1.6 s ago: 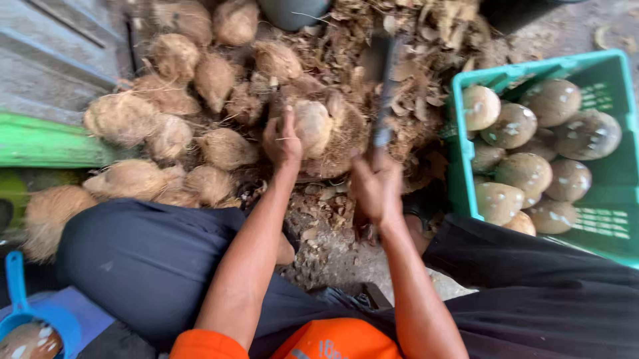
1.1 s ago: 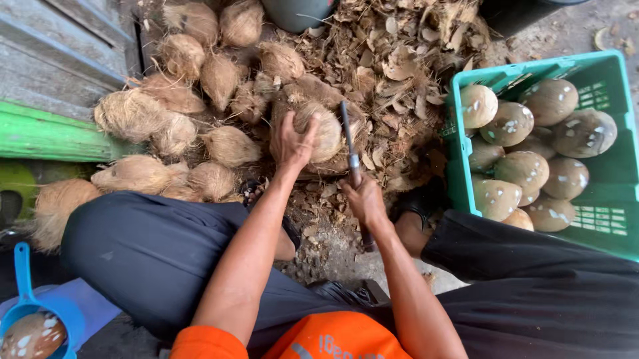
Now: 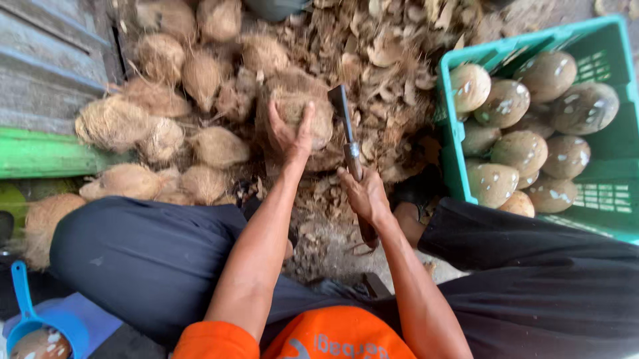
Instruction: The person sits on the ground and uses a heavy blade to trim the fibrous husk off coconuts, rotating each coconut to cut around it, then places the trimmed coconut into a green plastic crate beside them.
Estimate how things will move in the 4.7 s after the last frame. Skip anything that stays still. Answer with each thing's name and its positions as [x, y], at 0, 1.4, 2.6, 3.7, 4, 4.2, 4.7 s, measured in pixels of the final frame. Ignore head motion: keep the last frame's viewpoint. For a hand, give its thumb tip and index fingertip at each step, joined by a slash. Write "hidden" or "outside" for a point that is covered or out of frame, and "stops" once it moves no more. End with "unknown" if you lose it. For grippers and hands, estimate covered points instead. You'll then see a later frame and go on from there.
cleaver with wooden handle: [351, 148] [362, 127] [383, 123] [357, 142] [347, 148] [381, 122] [391, 115]
fibrous brown coconut: [305, 120] [283, 121] [312, 108] [303, 118] stops
left hand: [313, 104]/[268, 97] [284, 104]/[243, 106] [317, 135]/[300, 86] [297, 96]/[294, 102] stops
right hand: [339, 169]/[346, 183] [346, 155]/[360, 148] [369, 150]/[376, 157] [342, 163]/[350, 179] [334, 167]/[345, 184] [356, 155]/[363, 173] [356, 149]/[358, 169]

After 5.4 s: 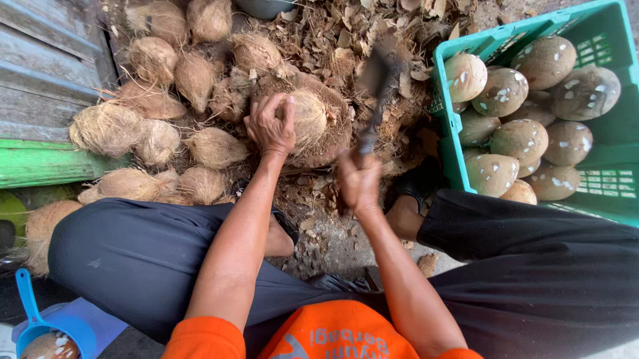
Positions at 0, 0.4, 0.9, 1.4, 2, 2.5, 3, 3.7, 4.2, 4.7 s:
cleaver with wooden handle: [369, 128] [357, 123] [339, 146] [351, 126] [358, 120] [344, 150] [395, 90] [342, 149] [331, 145] [345, 137]
left hand: [288, 99]/[286, 101] [273, 89]/[277, 105] [314, 116]/[287, 64] [303, 102]/[280, 95] [300, 89]/[268, 91] [298, 100]/[277, 92] [290, 84]/[290, 104] [286, 94]/[280, 100] [279, 86]/[283, 102] [298, 82]/[297, 98]
right hand: [343, 150]/[345, 164] [341, 153]/[348, 169] [329, 171]/[334, 181] [335, 147]/[343, 161] [345, 148]/[356, 167] [334, 172]/[345, 181] [371, 137]/[375, 133] [331, 173]/[336, 182] [327, 167]/[337, 179] [341, 149]/[348, 160]

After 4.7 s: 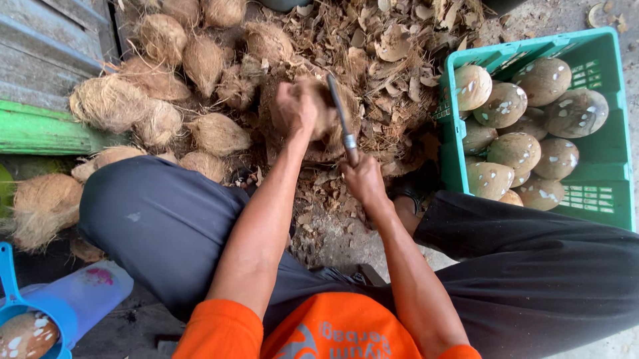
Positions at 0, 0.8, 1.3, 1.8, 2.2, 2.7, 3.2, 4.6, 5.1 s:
cleaver with wooden handle: [347, 136] [430, 86] [383, 127] [347, 146] [400, 110] [381, 124] [381, 124] [381, 124] [372, 120]
fibrous brown coconut: [310, 108] [310, 108] [309, 112] [305, 111] [301, 116] [298, 123] [296, 120] [314, 121] [307, 116]
bunch of loose husk fibres: hidden [343, 107] [343, 107] [343, 107] [343, 107] [343, 107] [336, 105] outside hidden
left hand: [302, 77]/[299, 93] [310, 79]/[298, 94] [313, 83]/[296, 87] [296, 80]/[289, 96] [298, 88]/[290, 96] [294, 103]/[289, 91] [303, 97]/[281, 96] [331, 118]/[300, 98] [328, 130]/[301, 92]
right hand: [342, 148]/[348, 159] [369, 129]/[371, 154] [348, 150]/[354, 165] [336, 160]/[341, 173] [382, 137]/[387, 150] [339, 130]/[365, 79] [325, 150]/[326, 114] [328, 2]/outside [373, 147]/[390, 128]

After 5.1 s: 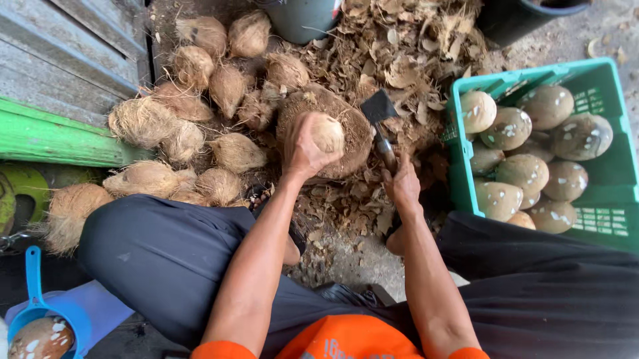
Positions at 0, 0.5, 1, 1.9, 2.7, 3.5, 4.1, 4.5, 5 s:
cleaver with wooden handle: [382, 143] [394, 121] [406, 135] [387, 158] [394, 149] [387, 150] [367, 164] [359, 164] [357, 160]
left hand: [339, 152]/[315, 115] [305, 111]/[300, 122] [295, 115]/[302, 128] [302, 115]/[305, 126] [306, 115]/[307, 129] [308, 117]/[307, 129] [308, 117]/[307, 128] [304, 118]/[302, 132] [304, 115]/[303, 126]
right hand: [383, 169]/[400, 151] [375, 157]/[377, 151] [376, 177]/[377, 180] [356, 180]/[361, 191] [356, 180]/[359, 188] [357, 176]/[362, 190] [353, 177]/[360, 194] [345, 181]/[352, 198] [343, 177]/[349, 191]

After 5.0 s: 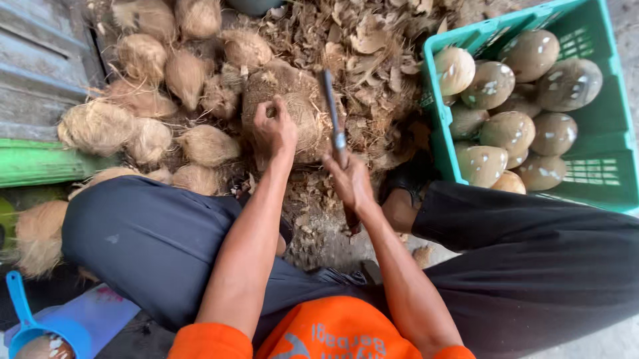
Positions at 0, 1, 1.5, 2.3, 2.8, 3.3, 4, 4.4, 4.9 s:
cleaver with wooden handle: [337, 138] [344, 139] [342, 127] [342, 138] [353, 122] [342, 125] [352, 131] [336, 141] [333, 149]

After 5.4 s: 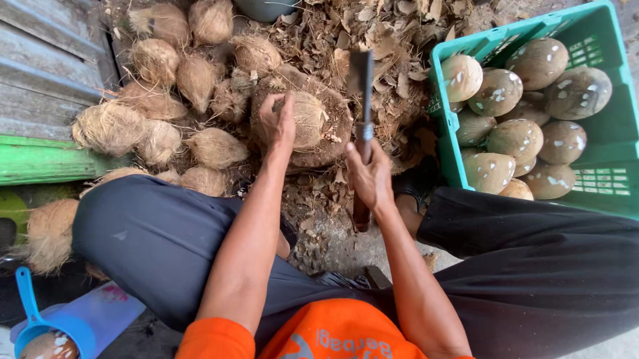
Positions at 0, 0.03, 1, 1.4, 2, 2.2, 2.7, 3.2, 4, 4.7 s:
cleaver with wooden handle: [364, 128] [370, 123] [346, 130] [351, 136] [334, 153] [347, 141] [351, 127] [353, 126] [343, 138] [333, 144]
fibrous brown coconut: [299, 120] [299, 120] [297, 120] [297, 124] [295, 124] [296, 121] [296, 120] [296, 121] [295, 123] [285, 121]
left hand: [294, 92]/[289, 100] [292, 90]/[290, 101] [286, 95]/[287, 106] [285, 98]/[285, 108] [282, 97]/[283, 108] [282, 94]/[283, 104] [282, 94]/[283, 104] [282, 94]/[282, 106] [282, 97]/[281, 109] [271, 93]/[273, 109]
right hand: [349, 150]/[354, 157] [353, 148]/[357, 155] [327, 156]/[331, 170] [326, 155]/[332, 172] [322, 165]/[327, 176] [338, 157]/[341, 161] [333, 151]/[336, 165] [329, 153]/[330, 162] [324, 157]/[327, 169] [324, 157]/[332, 171]

